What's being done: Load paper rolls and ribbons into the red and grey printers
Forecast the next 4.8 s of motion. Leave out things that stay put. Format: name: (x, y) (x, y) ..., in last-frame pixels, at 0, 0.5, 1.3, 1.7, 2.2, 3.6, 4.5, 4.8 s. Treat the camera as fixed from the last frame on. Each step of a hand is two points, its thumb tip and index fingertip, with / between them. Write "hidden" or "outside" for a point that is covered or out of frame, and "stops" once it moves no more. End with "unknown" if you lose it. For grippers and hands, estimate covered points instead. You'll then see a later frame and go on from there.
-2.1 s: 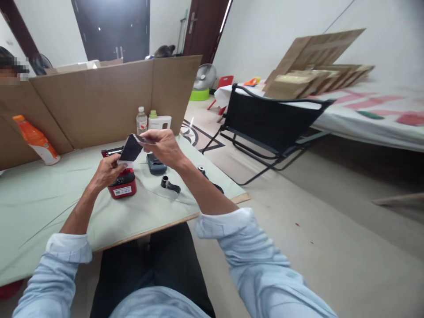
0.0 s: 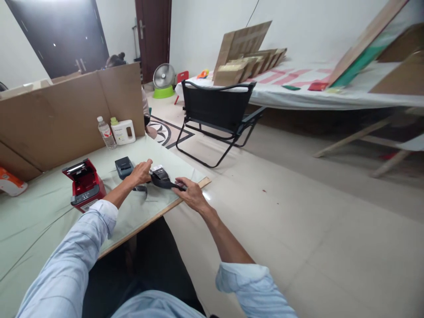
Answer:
red printer with black lid: (86, 186) (86, 186) (86, 186) (86, 186) (86, 186) (86, 186) (85, 197) (87, 197)
paper roll with wide black printed strip: (159, 171) (164, 179) (168, 184) stops
wide black ribbon roll: (156, 178) (140, 175) (81, 209) (81, 179) (88, 188) (89, 193) (91, 200) (92, 201)
left hand: (149, 178)/(153, 164) (127, 177)/(133, 175) (82, 196)/(85, 190) (75, 187)/(78, 183) (83, 197)/(89, 191) unknown
right hand: (172, 188)/(173, 181) (164, 184)/(167, 175) (98, 197)/(89, 187) (75, 181)/(77, 185) (88, 187)/(85, 191) (90, 191)/(88, 194) (99, 207)/(91, 203) (100, 206)/(93, 195)

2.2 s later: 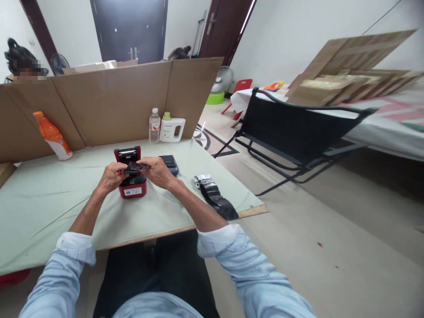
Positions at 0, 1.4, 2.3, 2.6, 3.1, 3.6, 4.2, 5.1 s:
red printer with black lid: (132, 180) (132, 180) (130, 176) (131, 177) (130, 176) (124, 177) (87, 183) (89, 184)
wide black ribbon roll: (134, 169) (131, 173) (130, 180) (130, 182) hidden hidden hidden hidden
right hand: (138, 168)/(133, 170) (134, 172)/(130, 174) (137, 189)/(131, 183) (137, 189)/(133, 177) (134, 187)/(139, 168) (126, 191)/(130, 175) (96, 198)/(100, 184) (173, 164)/(174, 163)

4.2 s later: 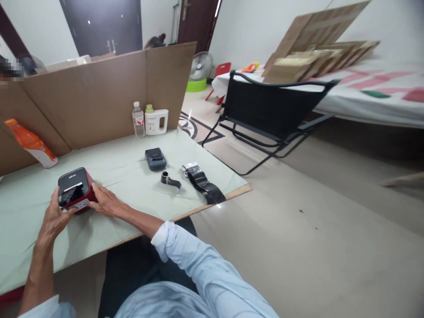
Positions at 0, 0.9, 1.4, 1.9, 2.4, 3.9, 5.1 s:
small grey printer: (155, 159) (156, 156) (137, 165) (128, 177) stops
left hand: (75, 205)/(61, 185) (156, 170)/(147, 146) (136, 181)/(127, 155) (130, 190)/(119, 169) (129, 191)/(121, 173) (121, 179)/(119, 168) (121, 179)/(119, 168)
right hand: (87, 204)/(89, 189) (160, 159)/(162, 157) (139, 170)/(140, 169) (133, 189)/(134, 172) stops

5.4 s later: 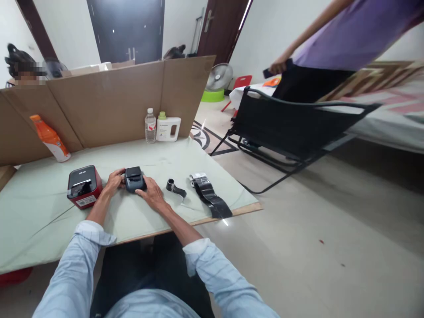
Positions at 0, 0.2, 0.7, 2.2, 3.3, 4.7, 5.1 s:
narrow black ribbon roll: (174, 187) (174, 187) (174, 187) (174, 187) (172, 182) (152, 196) (137, 174)
small white paper roll: hidden hidden (133, 174) (132, 172) (139, 157) (178, 184) (178, 184)
left hand: (126, 177)/(126, 167) (127, 174)/(126, 165) (125, 169)/(125, 168) (127, 173)/(132, 172) (139, 153)/(138, 153) (145, 195)/(151, 192) (127, 175)/(131, 171)
right hand: (137, 190)/(140, 175) (137, 189)/(139, 174) (137, 190)/(139, 175) (136, 189)/(139, 174) (170, 186)/(172, 181) (156, 199)/(152, 201) (147, 178)/(138, 175)

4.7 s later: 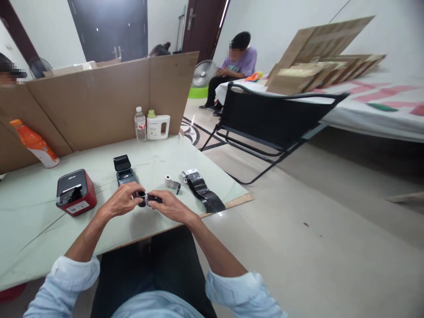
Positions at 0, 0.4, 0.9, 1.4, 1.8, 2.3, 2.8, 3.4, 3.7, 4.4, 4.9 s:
narrow black ribbon roll: (146, 198) (129, 176) (128, 176) (126, 178) (127, 176) (126, 171) (126, 173) (127, 172) (127, 176) (126, 182) hidden
left hand: (139, 197)/(145, 194) (119, 178)/(123, 173) (119, 177)/(124, 173) (118, 179)/(124, 176) (118, 178)/(124, 175) (116, 179)/(124, 174) (121, 177)/(125, 174) (124, 177)/(126, 174) (120, 180)/(126, 177) (115, 176)/(117, 161) (127, 194)/(123, 175)
right hand: (149, 201)/(146, 203) (140, 180)/(130, 177) (138, 179)/(128, 176) (133, 179)/(127, 180) (133, 176)/(125, 176) (132, 173)/(126, 172) (133, 175)/(128, 173) (134, 172)/(128, 171) (131, 176)/(127, 177) (131, 187)/(126, 185) (130, 189)/(125, 182)

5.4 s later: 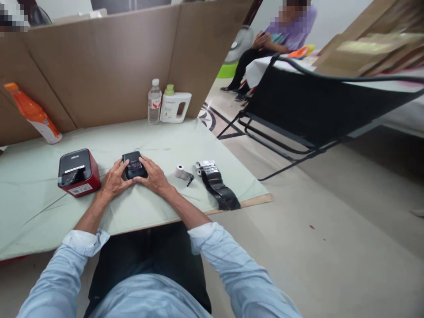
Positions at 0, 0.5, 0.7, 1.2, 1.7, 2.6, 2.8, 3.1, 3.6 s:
small grey printer: (134, 165) (133, 165) (133, 164) (167, 147) stops
paper roll with wide black printed strip: (213, 178) (213, 178) (213, 178) (213, 178) (213, 178) (216, 170) (211, 172) (211, 181) (210, 178)
left hand: (135, 179)/(129, 160) (133, 178)/(128, 159) (134, 176)/(128, 157) (165, 160)/(161, 140) (156, 165)/(160, 151) (101, 186)/(100, 168) (60, 184)/(48, 167) (55, 189)/(41, 174) (60, 190)/(47, 173)
right hand: (134, 177)/(137, 158) (132, 177)/(138, 158) (133, 175)/(139, 156) (165, 156)/(167, 146) (172, 159)/(176, 148) (203, 171)/(207, 164) (204, 170)/(206, 165) (205, 169)/(204, 167) (200, 168)/(204, 157)

